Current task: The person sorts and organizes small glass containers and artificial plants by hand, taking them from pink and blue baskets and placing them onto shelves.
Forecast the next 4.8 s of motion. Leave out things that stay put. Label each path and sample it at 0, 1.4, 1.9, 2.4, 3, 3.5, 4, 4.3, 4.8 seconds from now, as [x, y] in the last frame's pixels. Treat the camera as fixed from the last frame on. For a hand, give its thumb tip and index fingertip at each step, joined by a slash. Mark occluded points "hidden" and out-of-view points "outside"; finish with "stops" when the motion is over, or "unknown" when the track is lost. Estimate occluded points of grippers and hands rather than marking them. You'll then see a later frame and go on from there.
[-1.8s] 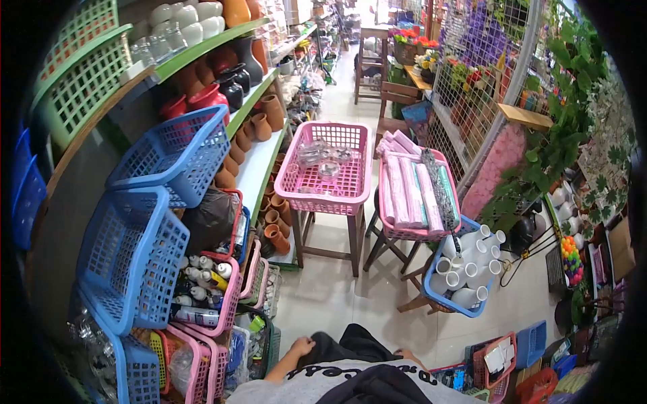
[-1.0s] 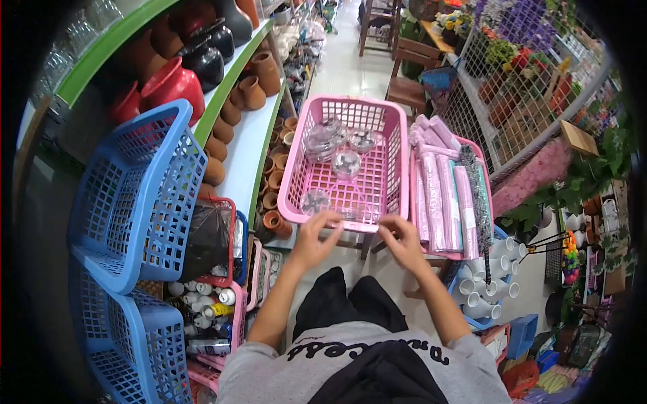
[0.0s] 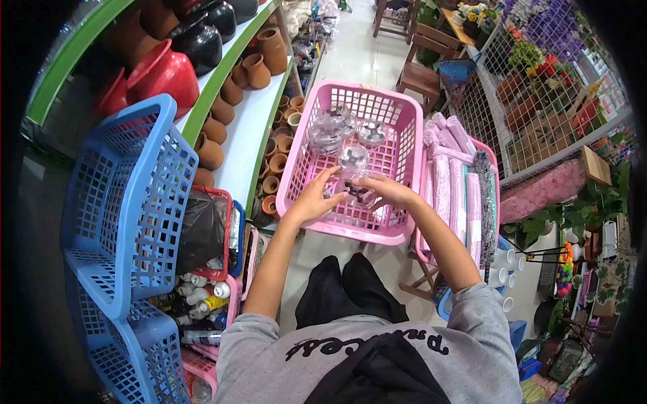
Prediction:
clear round container with dark cross insert: [354, 189] [485, 192] [485, 183] [477, 174] [454, 139] [384, 114] [382, 112] [388, 108] [387, 123]
gray fluffy duster: [487, 207] [487, 207] [482, 205] [489, 214] [484, 173] [448, 147] [433, 166] [437, 165] [437, 158]
left hand: [347, 196]/[339, 168] [482, 189]/[482, 181] [482, 181]/[481, 172] [474, 172]/[471, 165] [458, 172]/[435, 112] [398, 139]/[372, 88] [392, 141]/[387, 98] [403, 132]/[376, 84] [404, 143]/[380, 97]
right hand: [357, 180]/[353, 187] [507, 201]/[490, 197] [482, 204]/[488, 196] [494, 194]/[496, 188] [476, 138]/[469, 143] [436, 133]/[434, 107] [426, 167]/[419, 135] [435, 165]/[428, 133] [429, 158]/[426, 125]

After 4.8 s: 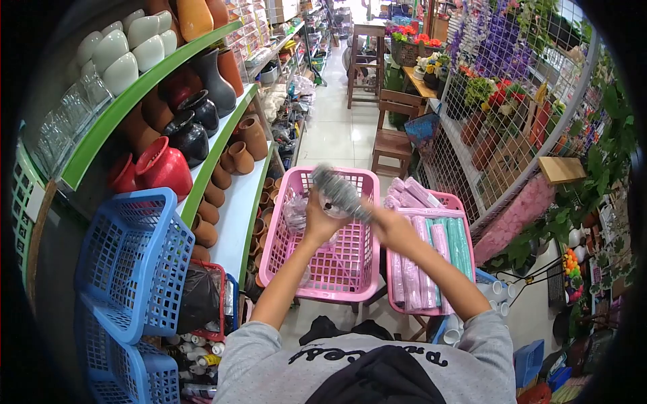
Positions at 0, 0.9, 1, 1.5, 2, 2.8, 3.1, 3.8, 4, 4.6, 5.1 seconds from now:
gray fluffy duster: [376, 222] [388, 210] [374, 221] [378, 225] [373, 218] [373, 226] [373, 227] [385, 217] [388, 229] [378, 230] [387, 227]
left hand: [352, 215]/[327, 181] [346, 200]/[346, 188] [343, 200]/[338, 188] [343, 208]/[336, 195] [334, 203]/[325, 190] [336, 210]/[332, 190] [336, 206]/[333, 197] [336, 201]/[330, 191] [327, 194]/[321, 179] [315, 183]/[342, 180] [313, 187]/[328, 176]
right hand: [371, 223]/[361, 198] [373, 196]/[379, 166] [361, 224]/[349, 195] [370, 228]/[353, 198] [365, 217]/[360, 185] [366, 229]/[356, 198] [367, 232]/[355, 201] [374, 216]/[370, 188] [370, 212]/[369, 186] [368, 223]/[364, 193] [378, 228]/[364, 201]

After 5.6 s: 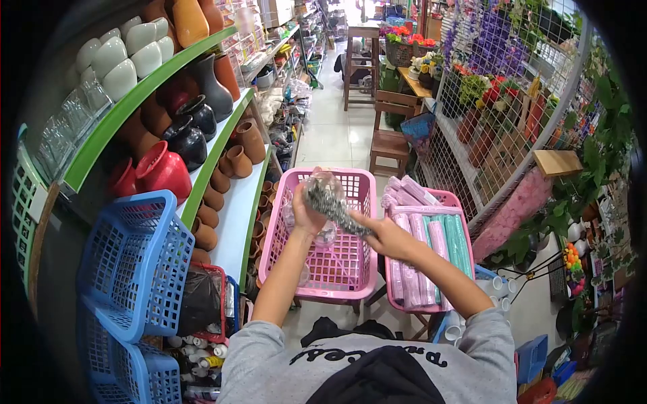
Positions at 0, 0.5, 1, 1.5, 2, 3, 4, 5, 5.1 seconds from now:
clear round container with dark cross insert: [323, 192] [336, 199] [360, 194] [360, 197] [345, 194] [389, 193] [419, 235] [424, 239] [424, 239]
gray fluffy duster: [374, 235] [372, 213] [392, 195] [392, 202] [383, 222] [427, 215] [476, 241] [378, 248] [359, 251]
left hand: [302, 180]/[319, 166] [318, 187]/[343, 181] [336, 185]/[356, 182] [353, 203]/[352, 189] [348, 208]/[341, 188] [382, 199]/[379, 184] [421, 234]/[412, 220] [352, 260]/[346, 249] [330, 260]/[322, 252]
right hand: [366, 237]/[348, 208] [361, 216]/[364, 179] [369, 196]/[373, 182] [380, 182]/[392, 168] [375, 228]/[358, 207] [420, 215]/[418, 186] [470, 242]/[470, 218] [373, 249]/[360, 228] [352, 251]/[338, 232]

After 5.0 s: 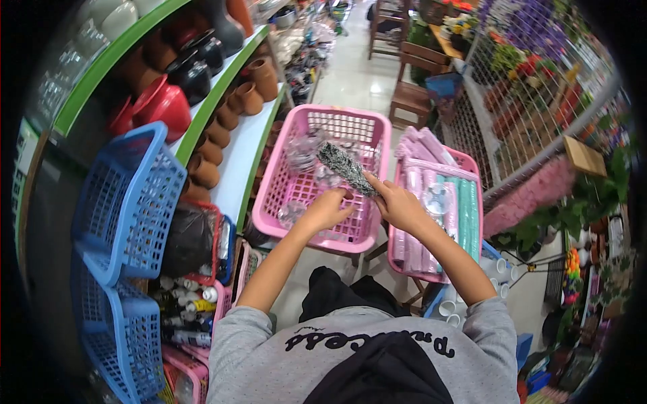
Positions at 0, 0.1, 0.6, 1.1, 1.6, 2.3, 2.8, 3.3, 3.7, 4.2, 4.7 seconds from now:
gray fluffy duster: [384, 199] [362, 200] [329, 202] [330, 202] [365, 181] [394, 145] [361, 170] [363, 167] [374, 166] [373, 161] [367, 167]
clear round container with dark cross insert: [292, 214] [292, 214] [296, 216] [299, 211] [326, 163] [337, 132] [314, 141] [313, 143] [327, 141] [327, 142] [316, 139]
left hand: [354, 209]/[349, 196] [330, 206]/[324, 196] [295, 232]/[293, 197] [301, 228]/[299, 196] [333, 184]/[323, 139] [320, 131]/[328, 130] [308, 142]/[311, 139] [310, 140]/[311, 141] [319, 141]/[318, 136] [328, 149]/[322, 135] [329, 140]/[318, 124]
right hand: [378, 199]/[366, 173] [355, 199]/[342, 175] [321, 204]/[309, 182] [320, 201]/[311, 180] [339, 157]/[347, 141] [376, 126]/[389, 106] [355, 170]/[343, 141] [359, 168]/[350, 137] [368, 164]/[361, 129] [365, 154]/[369, 122] [359, 163]/[353, 128]

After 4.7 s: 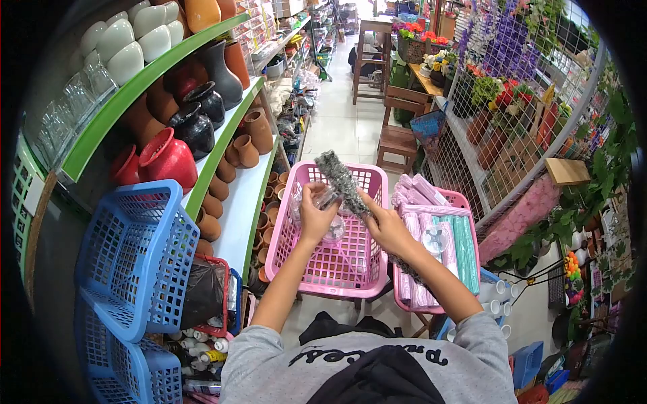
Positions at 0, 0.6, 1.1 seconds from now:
gray fluffy duster: [375, 221] [372, 228] [367, 233]
left hand: [337, 198]/[326, 184] [338, 215]/[335, 196] [339, 213]/[337, 197]
right hand: [367, 218]/[360, 187] [363, 230]/[352, 201] [361, 231]/[351, 204]

